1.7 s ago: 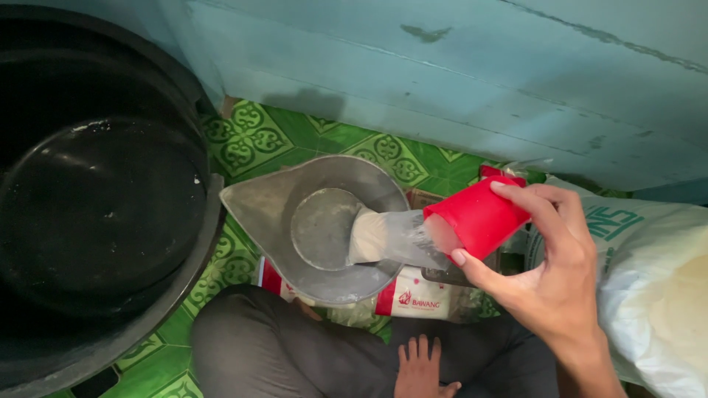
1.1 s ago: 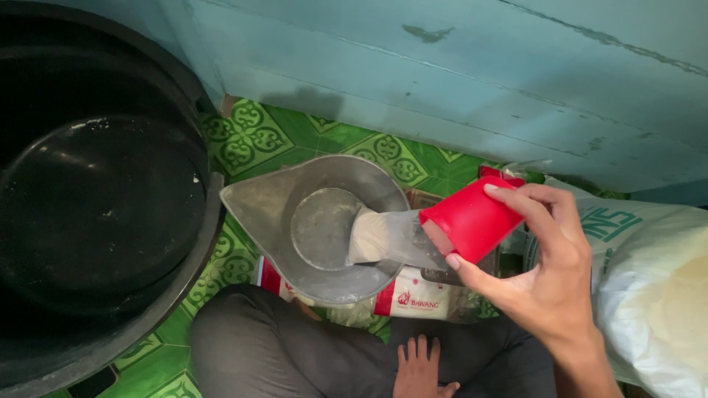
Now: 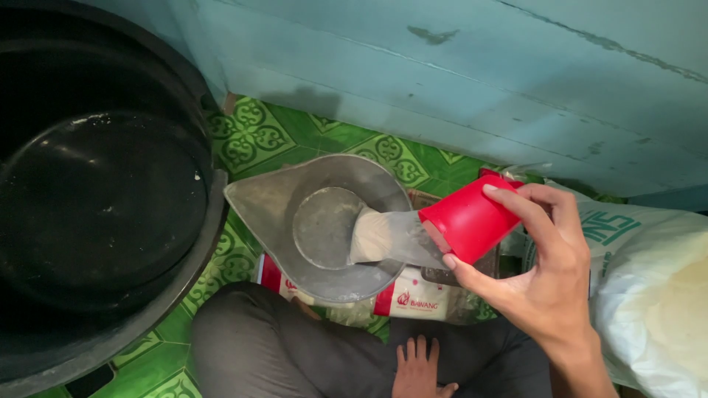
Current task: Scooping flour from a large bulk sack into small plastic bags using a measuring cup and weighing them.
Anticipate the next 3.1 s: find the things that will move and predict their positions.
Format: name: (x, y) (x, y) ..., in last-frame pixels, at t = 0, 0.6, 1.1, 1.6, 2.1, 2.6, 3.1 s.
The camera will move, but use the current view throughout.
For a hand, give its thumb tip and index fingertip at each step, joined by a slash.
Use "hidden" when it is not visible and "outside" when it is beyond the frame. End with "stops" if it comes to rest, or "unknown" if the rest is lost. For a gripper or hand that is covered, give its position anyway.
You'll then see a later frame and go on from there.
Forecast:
right hand: (455, 259)/(493, 191) (454, 258)/(493, 190) (451, 261)/(492, 192) (448, 263)/(490, 194) (446, 260)/(490, 194) (446, 263)/(490, 196) (490, 241)/(516, 180)

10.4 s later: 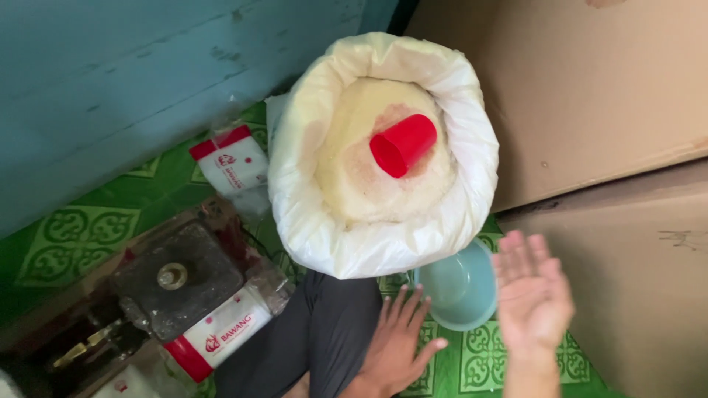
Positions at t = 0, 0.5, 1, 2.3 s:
red plastic cup: (403, 145) (403, 145) (403, 145) (423, 106)
left hand: (443, 341)/(428, 300) (340, 369)/(347, 348) stops
right hand: (549, 263)/(532, 241) (380, 205)/(375, 199) (367, 198)/(366, 192) (400, 133)/(416, 84)

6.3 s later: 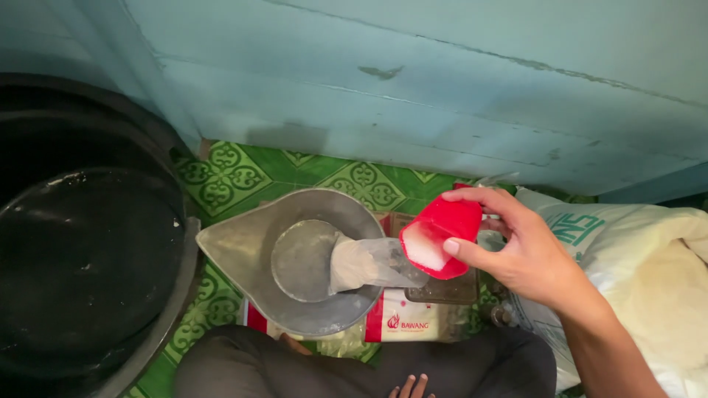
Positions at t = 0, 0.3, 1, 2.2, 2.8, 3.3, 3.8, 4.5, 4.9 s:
red plastic cup: (440, 234) (441, 237) (437, 239) (427, 237) stops
right hand: (452, 247)/(449, 203) (456, 246)/(450, 204) (451, 250)/(447, 205) (425, 275)/(430, 215) (424, 278)/(430, 216) (421, 278)/(428, 216) (420, 279)/(428, 217) (419, 284)/(428, 219) (419, 285)/(425, 221)

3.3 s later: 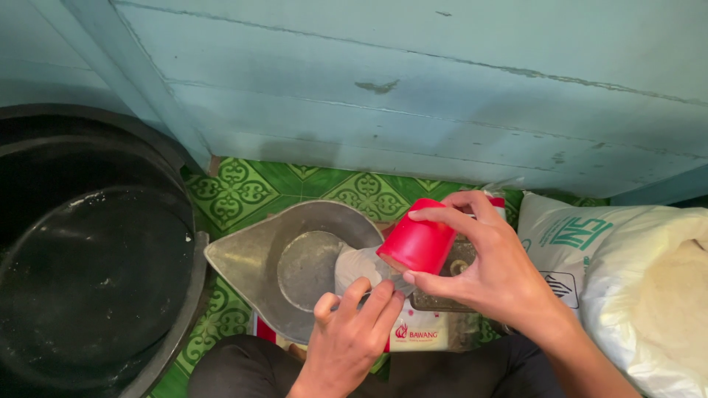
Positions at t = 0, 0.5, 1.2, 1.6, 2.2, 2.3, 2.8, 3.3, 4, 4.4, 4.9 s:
red plastic cup: (418, 240) (418, 240) (418, 242) (415, 243) (416, 243) (416, 242) (430, 241) (436, 243) (415, 245) stops
right hand: (414, 281)/(418, 220) (413, 282)/(418, 221) (412, 286)/(418, 223) (412, 288)/(414, 225) (411, 288)/(415, 224) (412, 286)/(416, 224) (435, 262)/(438, 210) (444, 273)/(443, 216) (411, 294)/(414, 228) (411, 296)/(412, 230) (412, 300)/(415, 233)

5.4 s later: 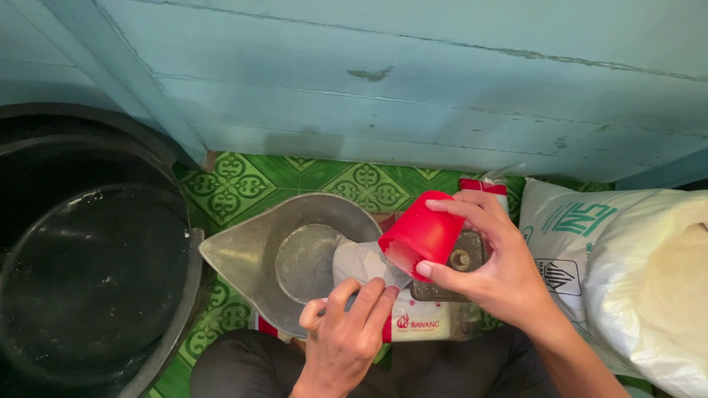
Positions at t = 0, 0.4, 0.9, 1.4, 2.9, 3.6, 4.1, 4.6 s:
red plastic cup: (421, 235) (410, 240) (407, 246) (408, 245) (533, 329) (538, 334) (530, 336) (526, 335)
small clear plastic bag of flour: (364, 262) (358, 262) (353, 263) (353, 263) (390, 268) (410, 280) (378, 264) (382, 264)
left hand: (380, 301)/(389, 282) (382, 303)/(389, 282) (379, 305)/(389, 283) (379, 305)/(388, 284) (366, 252)/(376, 242) (415, 259)/(406, 247) (374, 307)/(381, 299) (397, 303)/(396, 298)
right hand: (425, 272)/(434, 209) (413, 293)/(411, 224) (414, 301)/(406, 236) (414, 299)/(413, 233) (575, 339)/(541, 307) (578, 347)/(545, 311) (567, 347)/(538, 307) (561, 345)/(530, 310)

